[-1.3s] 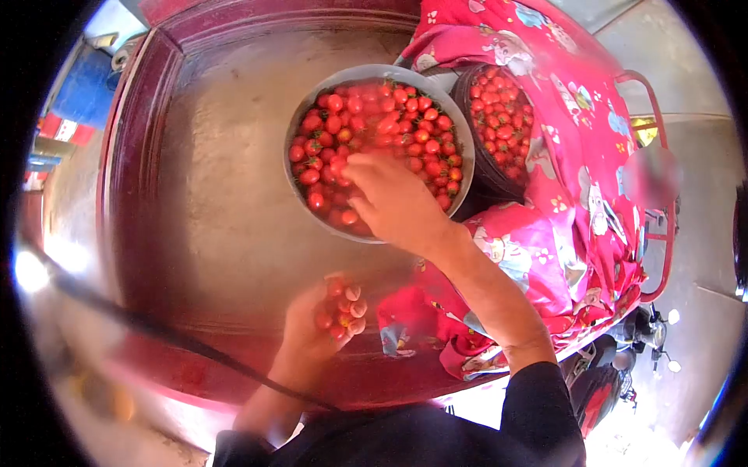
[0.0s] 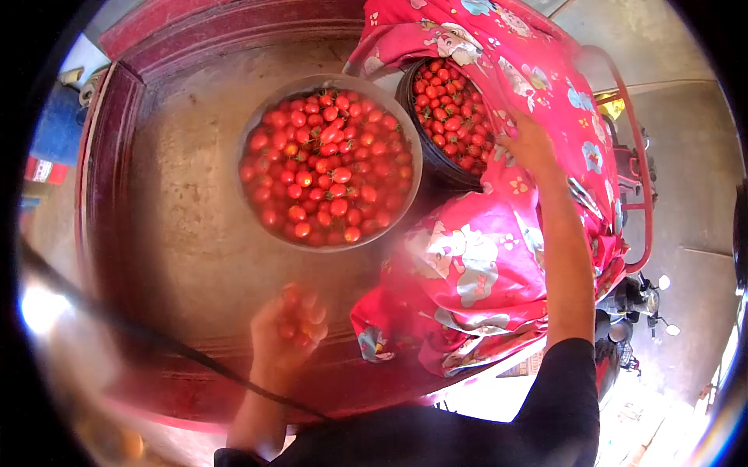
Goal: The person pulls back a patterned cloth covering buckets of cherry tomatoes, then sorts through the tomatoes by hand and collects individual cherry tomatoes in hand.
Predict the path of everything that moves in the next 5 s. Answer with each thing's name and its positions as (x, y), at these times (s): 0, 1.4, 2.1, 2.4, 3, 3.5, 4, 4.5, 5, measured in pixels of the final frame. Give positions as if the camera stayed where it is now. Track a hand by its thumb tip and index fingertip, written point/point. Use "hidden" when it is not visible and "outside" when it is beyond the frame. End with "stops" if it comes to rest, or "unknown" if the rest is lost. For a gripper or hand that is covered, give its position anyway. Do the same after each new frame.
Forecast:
pink patterned cloth: (549, 187) (559, 195) (567, 175) stops
handful of cherry tomatoes: (298, 318) (313, 325) (434, 320) (493, 274) (513, 258) (498, 253) stops
red cherry tomato: hidden hidden hidden hidden (484, 152) (504, 153) (512, 238) hidden hidden
left hand: (275, 297)/(292, 291) (289, 300)/(308, 296) (417, 297)/(432, 291) (478, 250)/(491, 246) (500, 241)/(511, 239) (481, 234)/(491, 240) (473, 243)/(493, 236) (476, 240)/(494, 230) (481, 244)/(500, 227)
right hand: (501, 134)/(511, 115) (477, 152)/(486, 143) (463, 318)/(473, 299) (519, 174)/(525, 163) (495, 156)/(494, 150) (507, 156)/(508, 145) (516, 241)/(518, 229) (508, 119)/(507, 109) (494, 113)/(495, 97)

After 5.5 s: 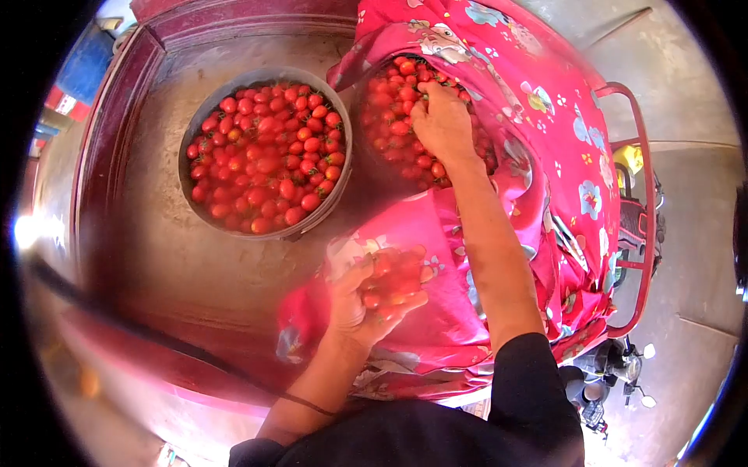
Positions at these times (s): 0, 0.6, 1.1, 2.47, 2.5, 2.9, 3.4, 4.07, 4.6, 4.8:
right hand: (421, 102)/(425, 87) (482, 120)/(480, 110) (503, 129)/(497, 113) (486, 141)/(491, 114) (486, 142)/(491, 115) (468, 143)/(475, 113) (431, 149)/(435, 120) (412, 128)/(417, 115) (482, 129)/(479, 113) (480, 118)/(480, 102)

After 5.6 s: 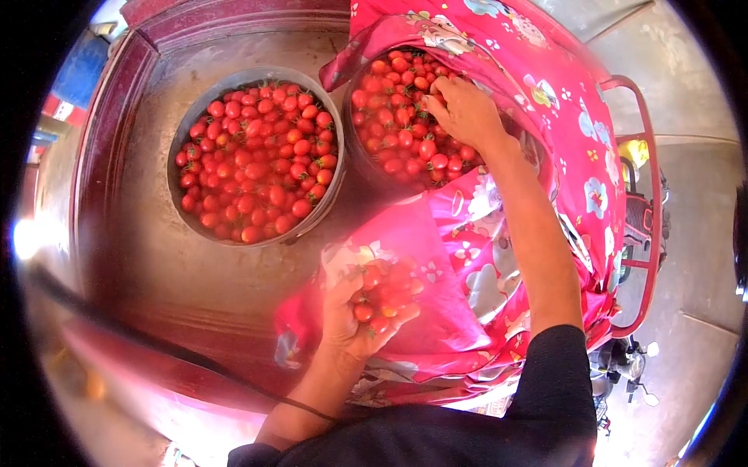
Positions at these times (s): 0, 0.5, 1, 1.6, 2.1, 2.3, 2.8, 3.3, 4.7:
red cherry tomato: hidden hidden hidden hidden hidden hidden (447, 122) (461, 134) hidden
right hand: (429, 101)/(440, 94) (450, 136)/(451, 128) (481, 123)/(481, 115) (432, 168)/(431, 143) (460, 159)/(465, 149) (450, 129)/(458, 122) (451, 132)/(456, 118) (474, 142)/(460, 124) (458, 104)/(456, 91)

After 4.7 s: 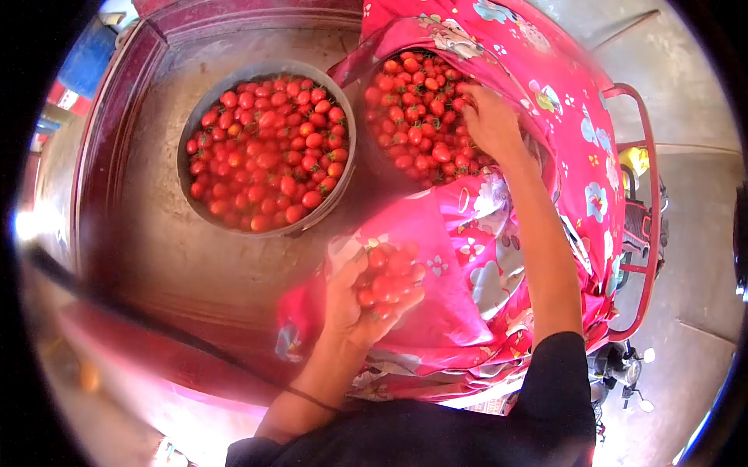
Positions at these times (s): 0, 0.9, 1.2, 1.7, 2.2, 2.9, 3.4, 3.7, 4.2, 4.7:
left hand: (358, 252)/(386, 247) (361, 254)/(390, 247) (356, 252)/(384, 245) (360, 252)/(390, 248) (358, 253)/(389, 248) (354, 253)/(387, 245) (360, 254)/(398, 249) (359, 253)/(392, 249) (362, 253)/(403, 251) (358, 253)/(395, 250)
right hand: (466, 105)/(465, 93) (435, 105)/(443, 102) (453, 129)/(455, 124) (424, 84)/(427, 68) (397, 80)/(409, 68) (444, 103)/(446, 90) (481, 140)/(499, 126) (478, 143)/(498, 128) (459, 121)/(467, 113) (447, 94)/(442, 86)

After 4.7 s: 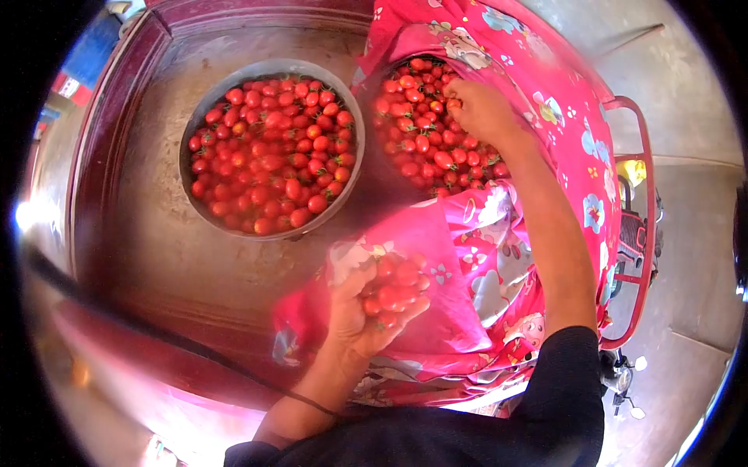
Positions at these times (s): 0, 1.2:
orange-red cherry tomato: (453, 105) (366, 318)
right hand: (455, 104)/(450, 95) (491, 128)/(503, 115)

